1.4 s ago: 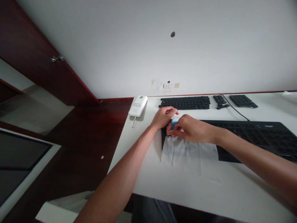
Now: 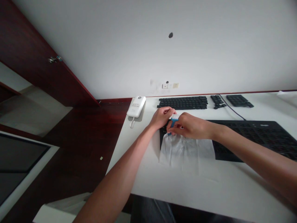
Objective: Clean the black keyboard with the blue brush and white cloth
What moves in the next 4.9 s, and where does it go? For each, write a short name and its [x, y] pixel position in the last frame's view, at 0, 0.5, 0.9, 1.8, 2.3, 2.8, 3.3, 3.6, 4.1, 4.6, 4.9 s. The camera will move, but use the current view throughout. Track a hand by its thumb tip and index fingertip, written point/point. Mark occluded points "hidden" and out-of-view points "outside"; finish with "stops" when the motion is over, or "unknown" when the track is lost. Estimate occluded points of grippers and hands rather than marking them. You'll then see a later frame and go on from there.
right hand: [172, 132]/[172, 138] [171, 133]/[171, 138] [172, 134]/[172, 138] [170, 128]/[169, 132] [170, 127]/[167, 132] [170, 129]/[170, 133] [170, 129]/[168, 132] [170, 129]/[168, 133] [170, 129]/[167, 132] [170, 124]/[169, 128] [170, 125]/[168, 128]

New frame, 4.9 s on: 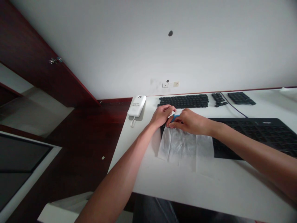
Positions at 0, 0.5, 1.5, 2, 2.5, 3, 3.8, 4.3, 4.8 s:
small blue brush with white bristles: [175, 118] [175, 120] [180, 113] [180, 123] [191, 115] [177, 127] [176, 116] [174, 126] [171, 150]
white cloth: [187, 148] [187, 148] [187, 145] [187, 144] [200, 139] [199, 142] [190, 135] [189, 140] [186, 127]
right hand: [170, 123]/[168, 127] [170, 124]/[168, 128] [177, 121]/[186, 127] [183, 129]/[187, 128] [199, 120]/[200, 121] [183, 133]/[181, 128] [175, 119]/[179, 123] [180, 129]/[182, 137] [177, 157]/[176, 153]

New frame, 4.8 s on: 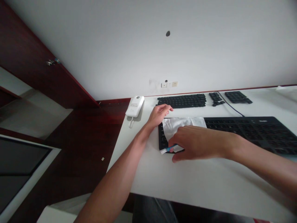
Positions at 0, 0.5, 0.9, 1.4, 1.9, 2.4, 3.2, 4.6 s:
small blue brush with white bristles: [169, 149] [174, 143] [165, 155] [161, 157] [184, 118] [191, 115] [178, 119] [181, 127]
white cloth: [183, 127] [182, 131] [185, 130] [182, 131] [182, 140] [192, 138] [195, 141] [192, 141]
left hand: [171, 106]/[172, 112] [171, 106]/[172, 112] [173, 107]/[173, 113] [177, 110]/[175, 115] [176, 109]/[174, 114] [174, 110]/[174, 114] stops
right hand: [174, 157]/[174, 152] [186, 151]/[185, 147] [172, 155]/[170, 155] [168, 153]/[168, 152] [190, 125]/[191, 119] [202, 122]/[201, 121] [173, 125]/[182, 134] [175, 131]/[173, 136]

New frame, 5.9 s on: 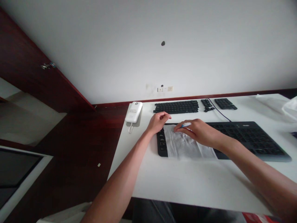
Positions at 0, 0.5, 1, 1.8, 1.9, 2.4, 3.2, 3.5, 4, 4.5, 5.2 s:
small blue brush with white bristles: [183, 126] [184, 123] [176, 128] [176, 127] [177, 128] [179, 125] [178, 126] [181, 126] [186, 121] [182, 124] [185, 122]
right hand: [178, 129]/[175, 132] [177, 127]/[172, 131] [172, 131]/[170, 135] [172, 129]/[170, 133] [172, 131]/[170, 136] [174, 126]/[169, 130] [173, 128]/[169, 131] [176, 128]/[171, 132] [179, 125]/[176, 129] stops

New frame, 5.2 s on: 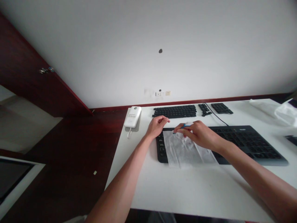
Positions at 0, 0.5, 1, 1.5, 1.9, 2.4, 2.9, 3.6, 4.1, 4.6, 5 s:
small blue brush with white bristles: [184, 127] [182, 131] [181, 131] [183, 132] [183, 133] [183, 135] [184, 133] [183, 136] [185, 138] [184, 136] [185, 139]
right hand: [179, 130]/[175, 134] [178, 134]/[175, 139] [177, 134]/[176, 141] [177, 136]/[175, 140] [178, 136]/[175, 141] [179, 138]/[177, 144] [179, 138]/[176, 143] [178, 139]/[176, 144] [178, 143]/[176, 145] [177, 140]/[174, 140] [178, 144]/[175, 144]

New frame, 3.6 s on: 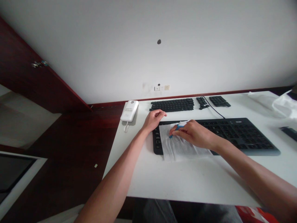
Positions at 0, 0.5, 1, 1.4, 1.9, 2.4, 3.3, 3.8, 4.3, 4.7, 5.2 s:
small blue brush with white bristles: [178, 128] [181, 131] [180, 128] [181, 132] [182, 135] [179, 130] [181, 132] [181, 133] [182, 133] [186, 131] [185, 133]
right hand: [173, 131]/[171, 137] [173, 135]/[171, 138] [172, 132]/[170, 133] [174, 136]/[171, 137] [175, 140]/[170, 139] [173, 132]/[171, 133] [174, 136]/[171, 137] [174, 138]/[171, 139] stops

